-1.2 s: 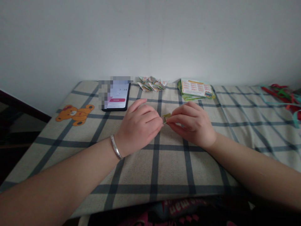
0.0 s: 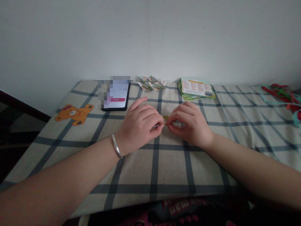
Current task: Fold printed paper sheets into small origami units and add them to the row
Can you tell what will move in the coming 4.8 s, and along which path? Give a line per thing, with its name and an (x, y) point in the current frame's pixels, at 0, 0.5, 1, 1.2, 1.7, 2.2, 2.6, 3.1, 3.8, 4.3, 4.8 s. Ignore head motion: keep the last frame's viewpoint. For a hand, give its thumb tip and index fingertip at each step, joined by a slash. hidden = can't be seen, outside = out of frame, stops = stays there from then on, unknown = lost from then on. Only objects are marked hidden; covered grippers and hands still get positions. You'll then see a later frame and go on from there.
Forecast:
folded printed paper piece: (165, 120) (166, 121) (165, 121) (166, 121) (165, 119) (163, 115) (163, 115) (163, 115) (165, 119) (162, 130) (169, 130)
left hand: (161, 121)/(160, 126) (160, 123)/(160, 127) (162, 124)/(160, 127) (162, 124)/(162, 127) (161, 122)/(160, 124) (156, 119)/(158, 109) (157, 117)/(157, 115) (157, 117)/(155, 118) (155, 119)/(162, 121) (159, 123)/(166, 123) (160, 123)/(161, 123)
right hand: (169, 122)/(169, 124) (168, 124)/(171, 125) (167, 126)/(168, 127) (167, 126)/(170, 126) (168, 124)/(169, 122) (175, 116)/(175, 117) (175, 117)/(176, 118) (173, 117)/(173, 118) (174, 116)/(172, 118) (171, 122)/(167, 119) (171, 120)/(166, 113)

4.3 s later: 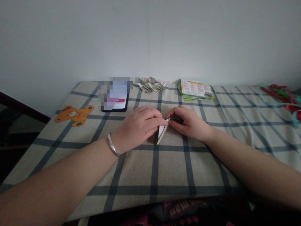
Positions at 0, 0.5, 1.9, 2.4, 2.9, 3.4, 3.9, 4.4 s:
folded printed paper piece: (162, 131) (169, 131) (164, 118) (165, 122) (165, 118) stops
left hand: (159, 124)/(166, 124) (160, 123)/(161, 124) (156, 120)/(156, 120) (160, 123)/(161, 123) (158, 121)/(161, 120) (159, 121)/(160, 123) stops
right hand: (171, 123)/(167, 119) (171, 121)/(166, 114) (173, 118)/(173, 119) (171, 123)/(170, 122) (175, 119)/(173, 120) (173, 121)/(169, 120) (172, 122)/(168, 119) (170, 123)/(167, 121)

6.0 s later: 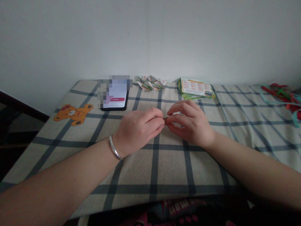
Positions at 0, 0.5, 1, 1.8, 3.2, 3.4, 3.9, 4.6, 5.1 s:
left hand: (163, 124)/(161, 125) (161, 125)/(162, 124) (163, 125)/(163, 126) (162, 125)/(162, 125) (161, 124)/(161, 123) (159, 122)/(160, 121) (154, 119)/(156, 120) (160, 122)/(163, 122) (157, 119)/(154, 121)
right hand: (169, 123)/(167, 123) (169, 123)/(168, 124) (169, 124)/(171, 126) (169, 124)/(170, 123) (168, 122)/(168, 119) (171, 120)/(169, 120) (176, 117)/(173, 118) (172, 122)/(170, 123) (170, 122)/(172, 122)

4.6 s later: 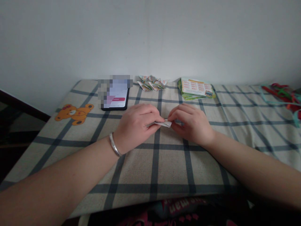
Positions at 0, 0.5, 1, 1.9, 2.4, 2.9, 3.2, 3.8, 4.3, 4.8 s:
folded printed paper piece: (164, 124) (162, 117) (162, 116) (162, 118) (163, 119) (162, 120) (162, 120) (162, 122) stops
left hand: (161, 121)/(164, 122) (158, 118)/(154, 121) (155, 118)/(154, 119) (159, 119)/(158, 121) (160, 118)/(160, 121) (161, 119)/(160, 123) (162, 119)/(161, 122) (162, 120)/(162, 124) (163, 122)/(162, 128) (161, 121)/(161, 127)

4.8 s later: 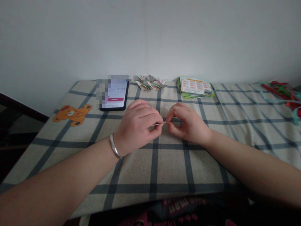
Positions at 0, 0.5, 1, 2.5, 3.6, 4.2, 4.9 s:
folded printed paper piece: (160, 124) (161, 122) (160, 120) (166, 128) (164, 117) (164, 114) (163, 119)
left hand: (159, 121)/(160, 127) (157, 119)/(158, 125) (161, 120)/(160, 122) (159, 123)/(166, 121) (157, 119)/(157, 117) (157, 117)/(157, 115) (159, 121)/(159, 121)
right hand: (170, 124)/(169, 125) (175, 119)/(173, 118) (169, 119)/(168, 120) (170, 112)/(171, 113) (168, 120)/(168, 118) (170, 116)/(173, 116) (169, 120)/(169, 121)

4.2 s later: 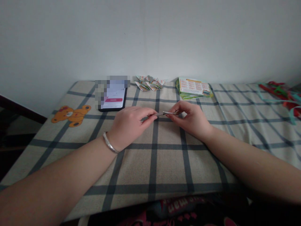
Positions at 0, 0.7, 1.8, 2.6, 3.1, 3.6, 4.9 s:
folded printed paper piece: (162, 114) (161, 119) (159, 123) (159, 122) (156, 125) (158, 124) (159, 113)
left hand: (155, 117)/(155, 115) (158, 121)/(158, 121) (161, 121)/(159, 124) (161, 121)/(160, 124) (160, 122)/(160, 127) (159, 122)/(159, 126) (156, 112)/(159, 110)
right hand: (169, 116)/(171, 116) (167, 120)/(167, 121) (165, 121)/(166, 124) (167, 123)/(167, 124) (167, 127)/(167, 127) (169, 127)/(169, 125) (167, 116)/(168, 112)

